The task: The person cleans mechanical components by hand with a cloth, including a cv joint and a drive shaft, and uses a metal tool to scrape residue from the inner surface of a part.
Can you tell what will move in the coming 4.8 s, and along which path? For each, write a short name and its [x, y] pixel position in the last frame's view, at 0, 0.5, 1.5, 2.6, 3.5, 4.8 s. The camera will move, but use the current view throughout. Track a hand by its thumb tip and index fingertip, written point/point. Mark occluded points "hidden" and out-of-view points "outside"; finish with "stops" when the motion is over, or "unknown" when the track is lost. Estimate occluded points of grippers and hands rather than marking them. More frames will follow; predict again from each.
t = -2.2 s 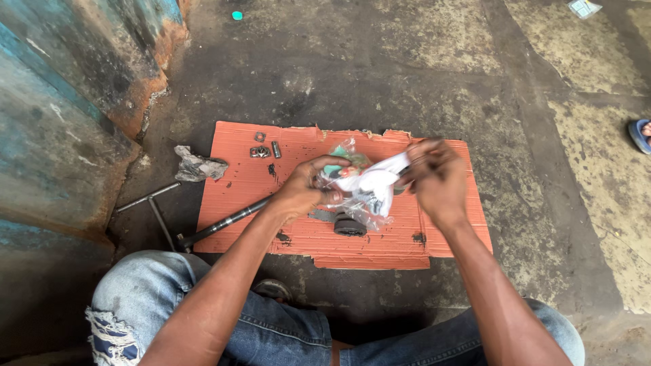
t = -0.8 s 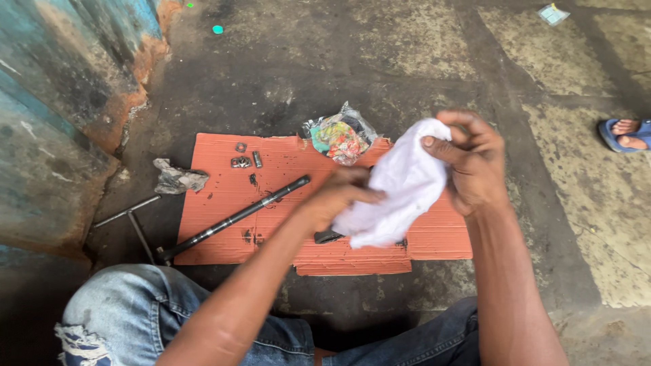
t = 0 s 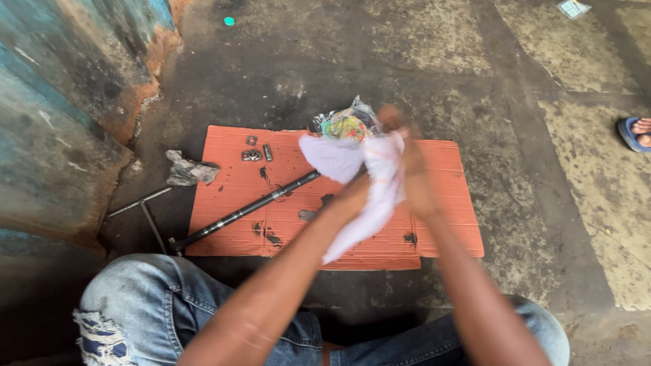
white cloth rag: [368, 183] [369, 165] [475, 227] stops
ribbed rubber CV boot: [327, 201] [327, 201] [334, 204] [310, 196] [312, 189] [318, 191]
flat metal scraper blade: [309, 216] [309, 216] [309, 216] [364, 162] [341, 162] [361, 156]
left hand: [373, 161]/[390, 158] [345, 115]/[358, 125] [342, 210]/[311, 178] [324, 198]/[322, 184] stops
right hand: [390, 135]/[395, 114] [377, 142]/[389, 131] [401, 216]/[410, 196] [374, 197]/[378, 185] [351, 195]/[349, 197] [362, 189]/[362, 195]

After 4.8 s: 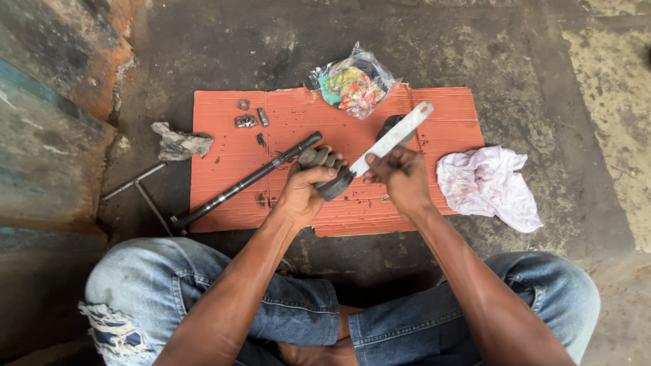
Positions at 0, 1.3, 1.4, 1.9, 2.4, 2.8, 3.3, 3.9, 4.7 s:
flat metal scraper blade: [391, 139] [385, 153] [384, 154] [386, 147] [386, 145] [370, 153] [378, 151] [384, 149] [382, 156]
left hand: [329, 173]/[327, 151] [321, 157]/[323, 148] [323, 158]/[325, 149] [325, 160]/[324, 155] [326, 160]/[321, 156] [325, 156]/[322, 156] [327, 159]/[323, 160] [311, 152]/[320, 158] [321, 147]/[332, 159]
right hand: [369, 157]/[369, 163] [357, 169]/[354, 172] [358, 169]/[355, 173] [353, 171]/[352, 176] [352, 168]/[351, 175] [346, 172]/[347, 176] [347, 172]/[348, 175] stops

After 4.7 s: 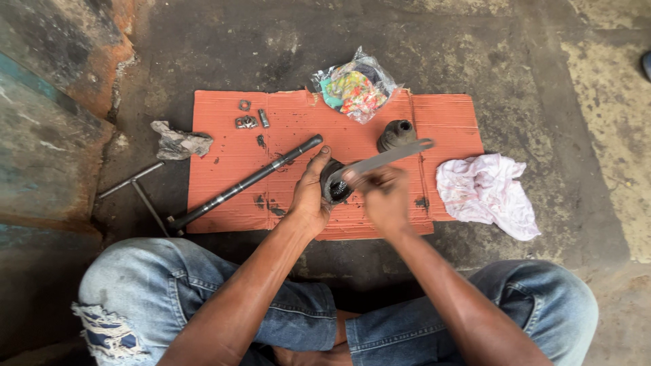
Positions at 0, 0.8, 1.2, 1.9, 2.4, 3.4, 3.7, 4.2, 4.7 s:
ribbed rubber CV boot: [335, 181] [341, 174] [340, 172] [336, 176] [337, 171] [327, 158] [327, 153] [325, 150] [353, 188]
flat metal scraper blade: [386, 160] [395, 149] [395, 150] [385, 158] [393, 155] [396, 170] [399, 166] [363, 194] [377, 193]
left hand: [324, 149]/[335, 160] [332, 152]/[342, 165] [338, 152]/[340, 174] [333, 147]/[341, 168] [339, 157]/[347, 161] [330, 157]/[315, 143] [326, 143]/[319, 143] [321, 154]/[310, 136] [360, 197]/[347, 157]
right hand: [349, 171]/[350, 172] [360, 166]/[360, 163] [352, 173]/[354, 168] [353, 172]/[354, 167] [360, 174]/[358, 170] [366, 178]/[366, 173] [359, 178]/[359, 172] [371, 204]/[375, 198] [356, 181]/[358, 173]

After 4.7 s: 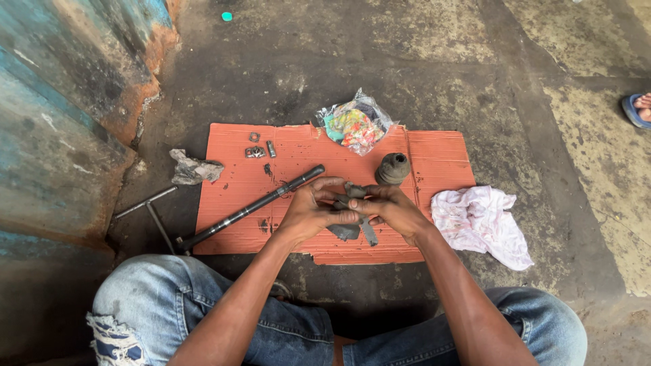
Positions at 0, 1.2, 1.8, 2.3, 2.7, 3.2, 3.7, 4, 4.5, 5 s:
ribbed rubber CV boot: [348, 209] [393, 174] [328, 180] [369, 156] [396, 166] [380, 167] [372, 164] stops
ribbed rubber CV boot: [393, 170] [393, 170] [393, 170] [404, 166] [419, 181] [329, 202] [315, 201] stops
flat metal scraper blade: [365, 226] [365, 226] [365, 226] [365, 226] [365, 226] [365, 226] [348, 206] [347, 208] [367, 167] [352, 180]
left hand: [355, 219]/[344, 182] [323, 172]/[322, 180] [339, 202]/[319, 156] [375, 179]/[360, 141] [392, 191]/[382, 154] [331, 188]/[338, 183] [318, 181]/[318, 180] [319, 187]/[318, 189] [317, 184]/[313, 175] [320, 187]/[311, 176]
right hand: [352, 204]/[354, 198] [413, 161]/[403, 166] [382, 182]/[403, 173] [393, 171]/[418, 157] [414, 184]/[425, 170] [361, 192]/[372, 189] [359, 231]/[367, 215] [363, 233]/[369, 215] [362, 192]/[365, 183] [340, 200]/[339, 198]

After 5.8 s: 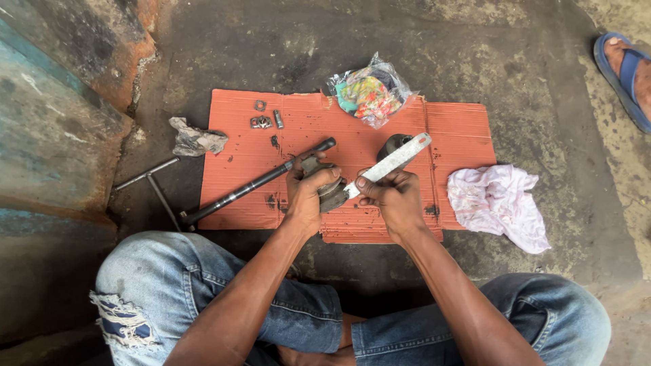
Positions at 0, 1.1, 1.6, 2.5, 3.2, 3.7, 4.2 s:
flat metal scraper blade: [388, 166] [386, 165] [389, 164] [388, 164] [397, 159] [402, 157] [398, 160]

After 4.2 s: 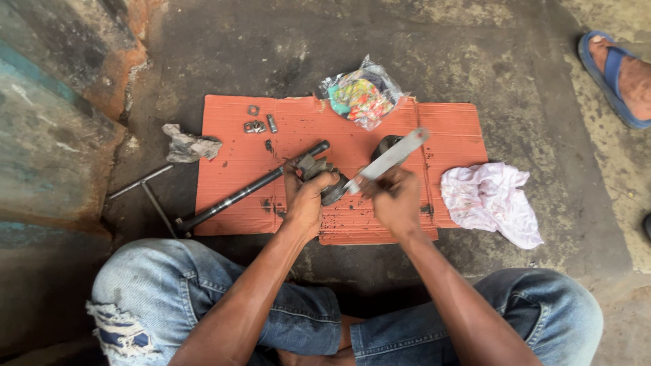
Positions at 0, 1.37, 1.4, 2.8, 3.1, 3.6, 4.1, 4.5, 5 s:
ribbed rubber CV boot: [323, 179] [339, 185] [340, 185] [339, 188] [343, 181] [342, 182] [341, 184] stops
flat metal scraper blade: [387, 161] [402, 160] [405, 158] [393, 163] [398, 160] [398, 160] [396, 157] [372, 174] [370, 177]
left hand: [333, 176]/[307, 160] [335, 169]/[341, 171] [335, 169]/[341, 172] [339, 162]/[345, 183] [335, 170]/[344, 175] [341, 168]/[347, 173] [343, 168]/[344, 177] stops
right hand: [356, 179]/[360, 179] [362, 179]/[363, 175] [363, 178]/[363, 175] [354, 183]/[356, 178] [359, 179]/[362, 174] [361, 181]/[359, 176] [356, 178]/[357, 174] [351, 188]/[350, 186] [346, 194]/[347, 189]

